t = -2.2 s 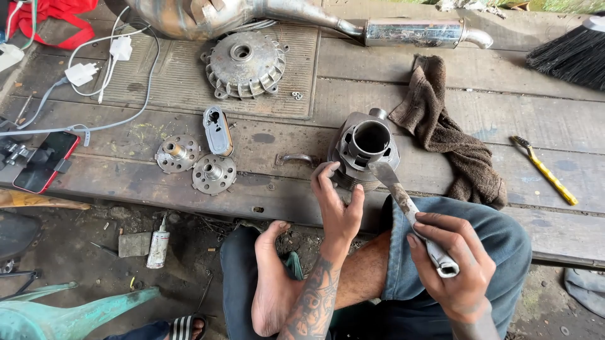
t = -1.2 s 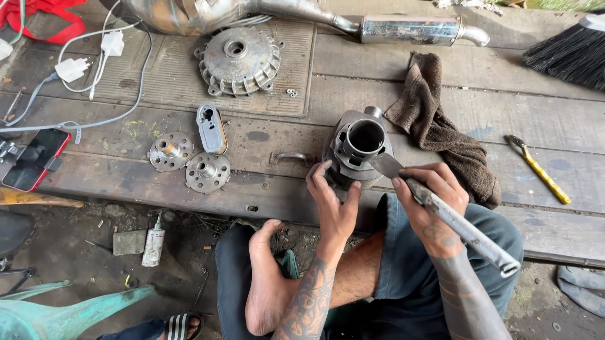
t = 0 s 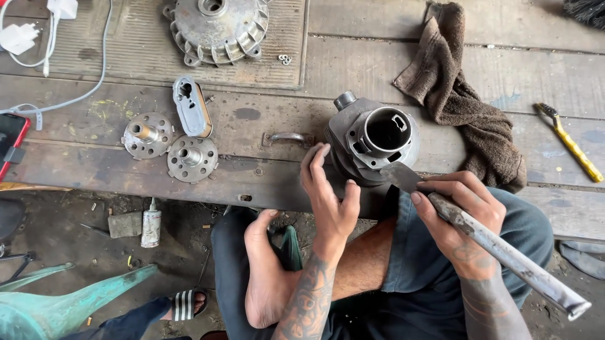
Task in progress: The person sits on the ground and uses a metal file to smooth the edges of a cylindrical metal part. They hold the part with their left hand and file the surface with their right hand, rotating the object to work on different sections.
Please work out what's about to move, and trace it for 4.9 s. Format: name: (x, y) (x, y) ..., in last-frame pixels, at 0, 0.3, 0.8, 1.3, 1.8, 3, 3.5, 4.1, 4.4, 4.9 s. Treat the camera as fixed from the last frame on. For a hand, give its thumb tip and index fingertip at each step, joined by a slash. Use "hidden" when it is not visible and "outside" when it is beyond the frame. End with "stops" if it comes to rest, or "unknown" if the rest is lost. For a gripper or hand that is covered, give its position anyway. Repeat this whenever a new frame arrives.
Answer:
flat-bladed metal file with long tubular handle: (480, 236) (460, 238) (419, 247) (402, 243) (424, 245) (443, 231) (431, 233) (449, 232) (447, 232) (432, 235)
left hand: (351, 185)/(331, 150) (375, 180)/(332, 135) (338, 155)/(310, 110) (345, 144)/(332, 114) stops
right hand: (412, 191)/(420, 186) (403, 193)/(411, 186) (386, 197)/(389, 191) (383, 194)/(386, 189) (395, 194)/(397, 191) (393, 181)/(399, 178) (392, 184)/(396, 181) (401, 181)/(407, 179) (396, 185)/(400, 182) (386, 186)/(389, 181)

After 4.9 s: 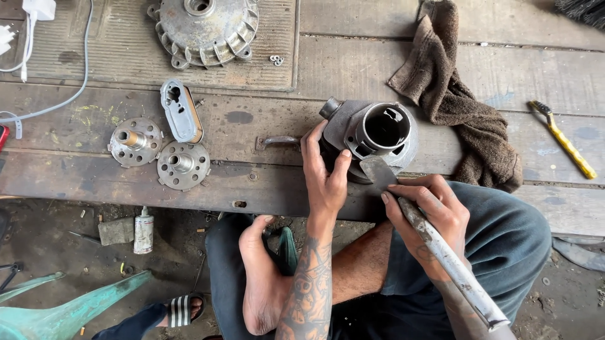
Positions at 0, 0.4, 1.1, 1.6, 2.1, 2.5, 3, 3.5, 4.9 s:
flat-bladed metal file with long tubular handle: (434, 241) (446, 237) (442, 234) (452, 230) (454, 227) (459, 227) (452, 217) (461, 225) (447, 237)
left hand: (347, 149)/(326, 119) (346, 149)/(326, 120) (347, 150)/(327, 120) (347, 150)/(326, 120) (372, 167)/(325, 120) (377, 177)/(326, 120) (375, 174)/(325, 120) (381, 177)/(324, 119) (375, 178)/(326, 119)
right hand: (385, 191)/(388, 186) (395, 184)/(401, 184) (393, 185)/(396, 180) (398, 184)/(403, 182) (396, 185)/(402, 181) (403, 189)/(407, 188) (397, 184)/(401, 182) (404, 185)/(409, 186) (394, 192)/(398, 187)

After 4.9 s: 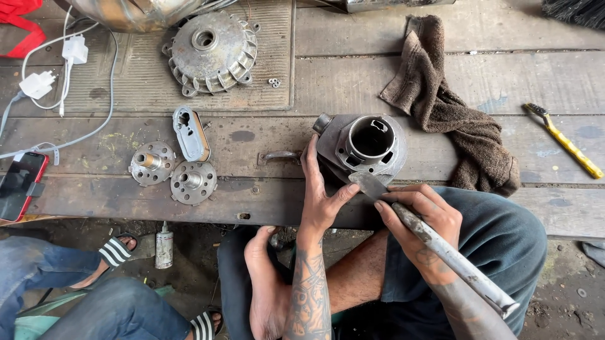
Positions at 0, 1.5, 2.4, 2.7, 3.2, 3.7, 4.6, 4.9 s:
flat-bladed metal file with long tubular handle: (431, 241) (442, 238) (405, 240) (403, 242) (400, 247) (405, 234) (417, 233) (422, 244)
left hand: (361, 186)/(315, 134) (373, 180)/(314, 133) (356, 176)/(315, 134) (356, 175)/(316, 134) (373, 178)/(311, 135) (358, 176)/(313, 135) (363, 181)/(313, 136) (382, 184)/(312, 136)
right hand: (379, 199)/(383, 194) (391, 191)/(397, 191) (368, 200)/(372, 194) (366, 200)/(371, 193) (378, 201)/(381, 197) (362, 197)/(363, 188) (370, 196)/(371, 189) (389, 195)/(390, 191)

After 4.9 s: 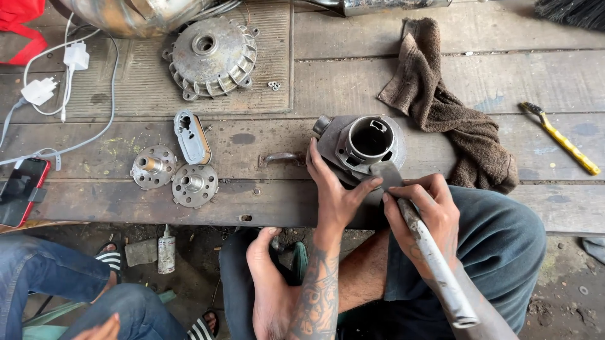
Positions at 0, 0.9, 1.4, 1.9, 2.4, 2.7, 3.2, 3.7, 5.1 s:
flat-bladed metal file with long tubular handle: (423, 242) (426, 242) (423, 241) (429, 240) (417, 245) (431, 227) (403, 240) (436, 222) (423, 242)

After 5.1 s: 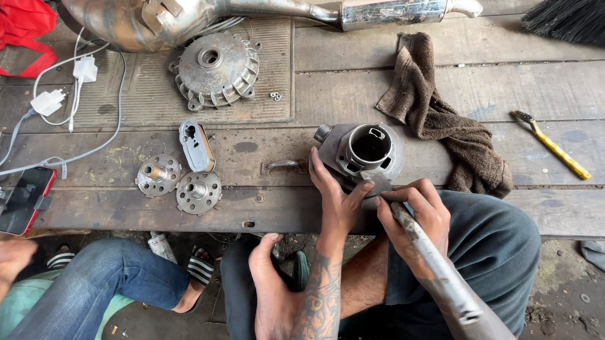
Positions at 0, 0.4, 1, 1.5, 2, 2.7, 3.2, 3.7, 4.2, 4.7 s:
grey metal engine cylinder block: (361, 155) (360, 157) (361, 156) (362, 157) (362, 155) (363, 157) (370, 158) (373, 162) (365, 165) (361, 154)
flat-bladed metal file with long tubular handle: (422, 243) (393, 243) (431, 225) (395, 246) (418, 243) (451, 234) (499, 223) (508, 222) (501, 231) (444, 247)
left hand: (375, 185)/(313, 147) (386, 187)/(314, 147) (371, 187)/(315, 146) (384, 188)/(313, 147) (379, 188)/(314, 147) (400, 186)/(328, 145) (401, 164)/(350, 130) (382, 175)/(365, 126) (359, 177)/(372, 123) (351, 185)/(320, 132)
right hand: (380, 197)/(384, 195) (385, 199)/(384, 198) (378, 197)/(383, 193) (384, 200)/(383, 200) (382, 199)/(387, 197) (405, 185)/(413, 183) (444, 175)/(449, 180) (452, 179)/(455, 182) (435, 192)/(443, 191) (397, 204)/(403, 196)

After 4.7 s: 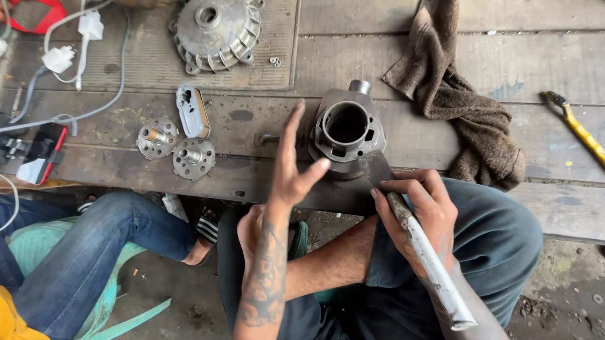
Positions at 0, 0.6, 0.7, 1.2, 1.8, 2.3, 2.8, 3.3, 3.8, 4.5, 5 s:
grey metal engine cylinder block: (347, 133) (337, 126) stops
flat-bladed metal file with long tubular handle: (419, 238) (404, 224) (409, 221) (416, 214) (416, 222) (429, 209) (411, 225) (376, 225) (373, 228) (415, 221) (429, 203)
left hand: (332, 165)/(306, 106) (341, 176)/(311, 118) (336, 173)/(309, 119) (337, 169)/(316, 122) (336, 175)/(319, 124) (342, 170)/(320, 113) (340, 169)/(320, 114) (339, 172)/(320, 115) (337, 173)/(320, 116) (333, 171)/(320, 115) (335, 163)/(318, 114)
right hand: (377, 189)/(384, 181) (356, 187)/(364, 180) (358, 187)/(367, 180) (361, 184)/(369, 178) (361, 188)/(370, 181) (371, 183)/(379, 176) (360, 186)/(370, 180) (349, 188)/(358, 182) (345, 187)/(354, 185) (361, 187)/(367, 181) (370, 180)/(377, 175)

